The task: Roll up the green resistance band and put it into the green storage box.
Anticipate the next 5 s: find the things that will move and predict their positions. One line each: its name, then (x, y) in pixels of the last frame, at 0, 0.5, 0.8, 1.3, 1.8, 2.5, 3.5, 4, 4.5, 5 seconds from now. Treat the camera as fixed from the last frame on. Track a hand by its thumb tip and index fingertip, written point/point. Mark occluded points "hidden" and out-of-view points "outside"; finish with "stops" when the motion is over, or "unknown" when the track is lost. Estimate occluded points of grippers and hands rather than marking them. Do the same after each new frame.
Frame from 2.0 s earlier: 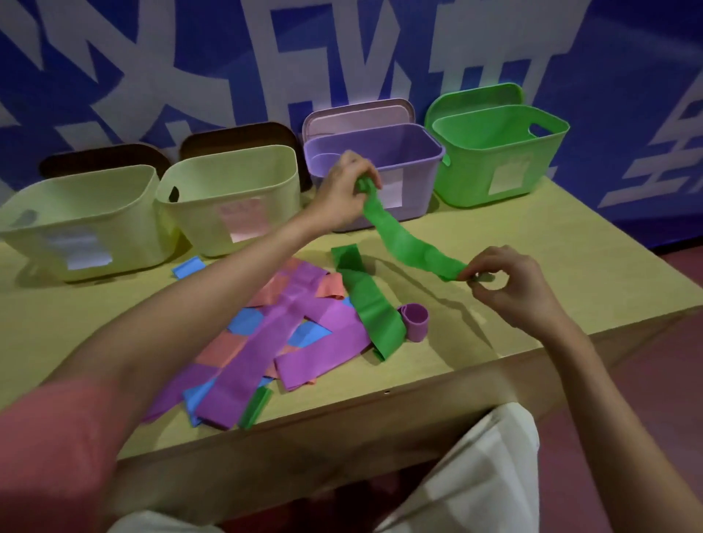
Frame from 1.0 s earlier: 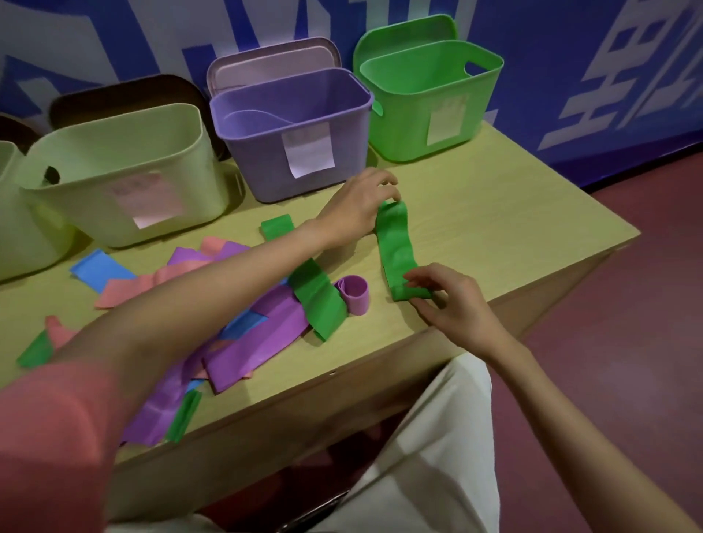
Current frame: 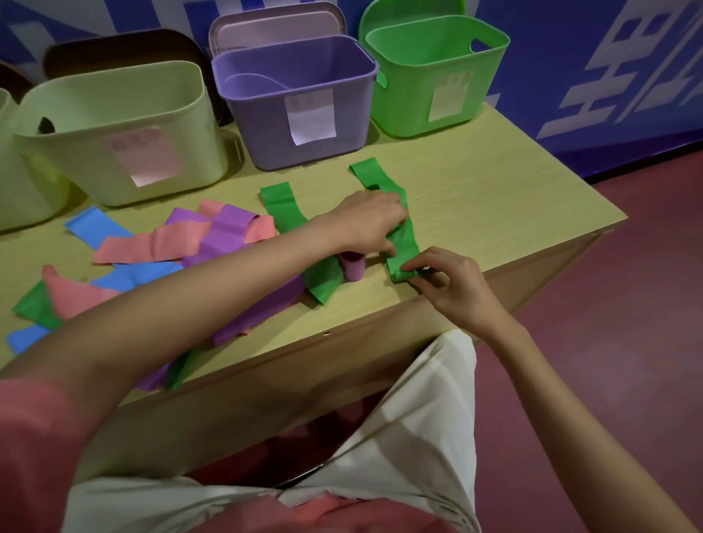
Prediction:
green resistance band: (400, 223) (395, 223) (389, 223) (391, 228) (391, 227) (391, 227) (389, 223) (388, 221) (391, 250) (362, 282)
left hand: (401, 247)/(400, 218) (407, 288)/(402, 268) (403, 288)/(399, 280) (402, 297)/(399, 287) (389, 298)/(395, 296) (398, 314)/(389, 282) (388, 292)/(387, 272) (387, 280)/(394, 274) (381, 275)/(389, 273) (332, 249)/(341, 246)
right hand: (413, 279)/(405, 269) (413, 286)/(408, 277) (416, 291)/(414, 280) (419, 294)/(419, 290) (425, 289)/(424, 287) (424, 285)/(424, 282) (417, 278)/(417, 273) (412, 282)/(414, 271) (400, 284)/(405, 266) (361, 257)/(369, 246)

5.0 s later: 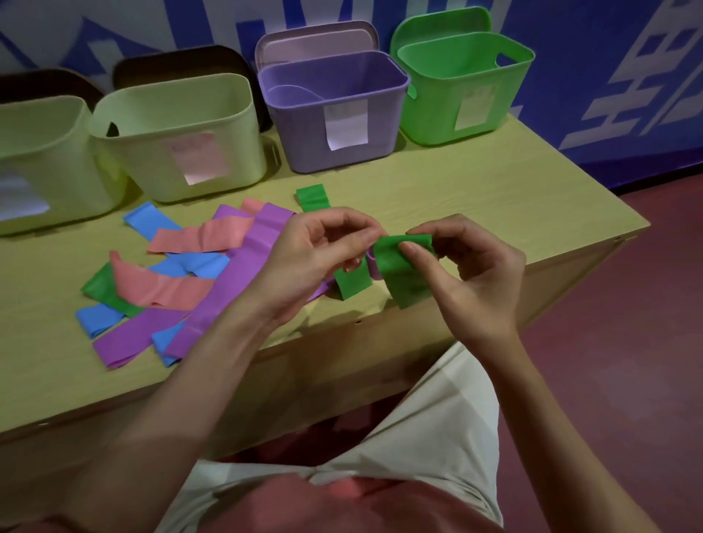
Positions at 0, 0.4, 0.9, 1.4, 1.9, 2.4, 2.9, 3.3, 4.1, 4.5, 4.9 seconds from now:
green resistance band: (403, 267) (345, 267) (296, 257) (294, 254) (298, 257) (303, 257) (308, 259) (314, 260) (325, 269) stops
left hand: (378, 236)/(385, 234) (318, 233)/(321, 227) (277, 230)/(285, 234) (272, 228)/(282, 241) (277, 235)/(284, 238) (273, 233)/(286, 234) (283, 239)/(287, 234) (283, 232)/(296, 234) (286, 230)/(303, 251) (295, 238)/(301, 238) (286, 230)/(300, 253)
right hand: (402, 245)/(411, 235) (337, 238)/(345, 228) (301, 248)/(305, 226) (301, 244)/(299, 223) (296, 242)/(303, 235) (298, 238)/(297, 216) (306, 234)/(313, 232) (306, 242)/(307, 222) (314, 249)/(311, 228) (317, 245)/(322, 245) (316, 244)/(310, 220)

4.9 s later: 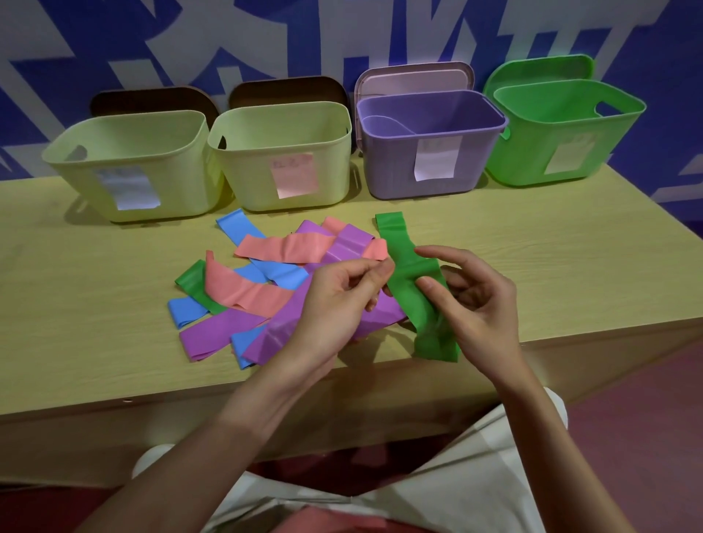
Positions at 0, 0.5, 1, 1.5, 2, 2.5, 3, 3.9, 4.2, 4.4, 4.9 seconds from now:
green resistance band: (423, 306) (426, 302) (416, 297) (414, 298) (420, 304) (418, 310) (416, 305) (412, 307) (414, 314) stops
left hand: (389, 257)/(394, 281) (400, 271)/(409, 268) (388, 253)/(391, 290) (384, 265)/(392, 257) (390, 269)/(402, 273) (386, 262)/(394, 294) (387, 271)/(396, 277) (382, 280)/(394, 287) (390, 274)/(393, 308) (392, 290)/(397, 288) (381, 270)/(380, 311)
right hand: (417, 276)/(416, 251) (421, 276)/(423, 267) (415, 277)/(417, 261) (410, 278)/(413, 254) (413, 277)/(420, 274) (412, 279)/(413, 264) (415, 284)/(417, 264) (413, 294)/(414, 264) (418, 290)/(417, 285) (413, 291)/(411, 283) (411, 291)/(408, 275)

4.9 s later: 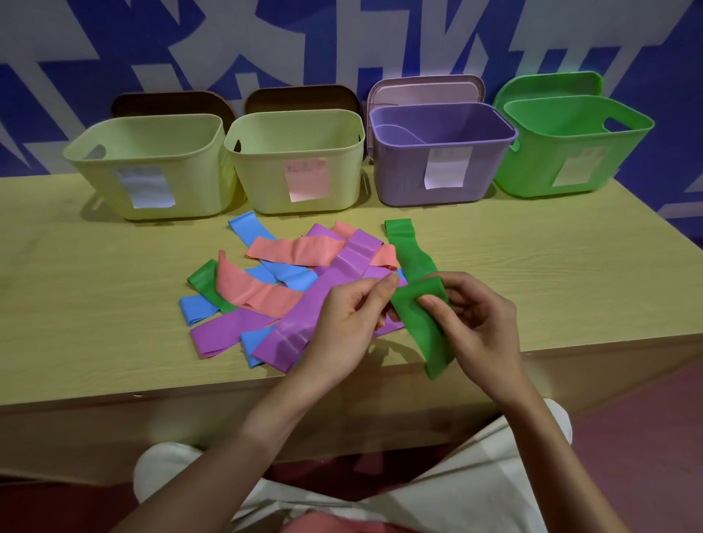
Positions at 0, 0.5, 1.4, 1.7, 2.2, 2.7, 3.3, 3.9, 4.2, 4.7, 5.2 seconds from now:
green resistance band: (421, 320) (412, 312) (409, 312) (412, 311) (407, 304) (402, 302) (405, 298) (409, 290) (414, 293) (430, 271) (442, 208)
left hand: (394, 273)/(391, 314) (390, 272)/(388, 310) (385, 274)/(388, 303) (389, 286)/(399, 281) (386, 272)/(388, 303) (383, 283)/(395, 287) (386, 270)/(393, 311) (394, 294)/(397, 279) (393, 288)/(401, 298) (406, 261)/(411, 257) (442, 213)/(431, 199)
right hand: (423, 295)/(420, 279) (415, 296)/(410, 271) (412, 292)/(409, 275) (418, 292)/(417, 280) (414, 294)/(409, 275) (414, 303)/(414, 285) (414, 297)/(416, 269) (424, 298)/(424, 277) (427, 298)/(419, 272) (442, 276)/(442, 268) (457, 201)/(455, 203)

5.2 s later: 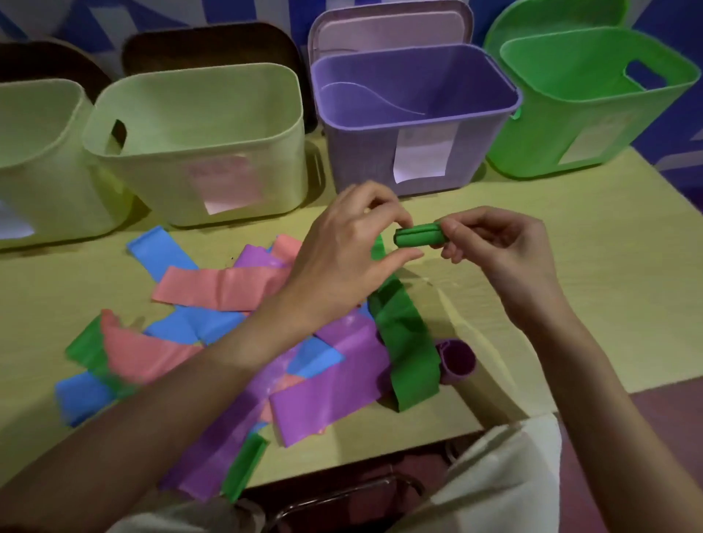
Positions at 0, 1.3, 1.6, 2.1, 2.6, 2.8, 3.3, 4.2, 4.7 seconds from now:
green resistance band: (420, 236) (622, 55) (590, 110) (583, 126) (586, 113) (586, 113) hidden hidden hidden
green resistance band: (402, 327) (402, 327) (402, 327) (402, 327) (402, 327) (402, 327) (402, 327) (393, 334) (349, 350)
left hand: (420, 245)/(403, 221) (619, 64)/(601, 70) (577, 112)/(579, 107) (571, 123)/(573, 125) (590, 59)/(574, 74) (587, 42)/(579, 50) (357, 221)/(362, 222) (397, 354)/(389, 344) (301, 338)/(329, 332)
right hand: (441, 224)/(437, 225) (670, 124)/(669, 88) (665, 127)/(666, 90) (663, 122)/(667, 88) (643, 119)/(682, 78) (596, 131)/(628, 108) (388, 256)/(391, 256) (461, 343)/(455, 335) (402, 380)/(426, 297)

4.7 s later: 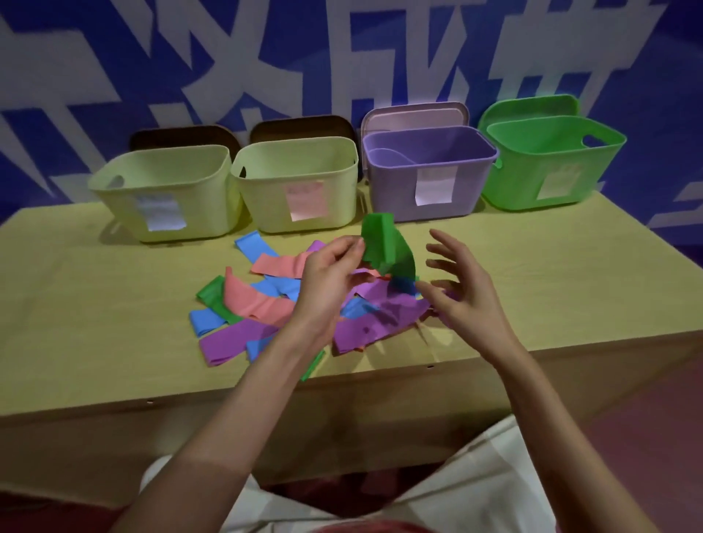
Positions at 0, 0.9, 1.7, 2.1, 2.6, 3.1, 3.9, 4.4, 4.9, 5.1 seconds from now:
green resistance band: (387, 244) (333, 297) (465, 242) (479, 263) (486, 277) (487, 276) (488, 284) stops
left hand: (360, 246)/(375, 246) (262, 265)/(280, 260) (441, 169)/(455, 176) (472, 205)/(472, 208) (473, 244)/(474, 249) (514, 330)/(506, 323) (505, 345)/(502, 336) (503, 346)/(500, 343) (501, 339)/(498, 342) (503, 341)/(503, 336)
right hand: (416, 285)/(429, 232) (377, 330)/(371, 322) (500, 280)/(509, 261) (511, 298)/(511, 289) (501, 320)/(505, 308) (531, 339)/(523, 328) (519, 349)/(522, 342) (525, 349)/(521, 344) (523, 343)/(525, 338) (522, 343)/(526, 339)

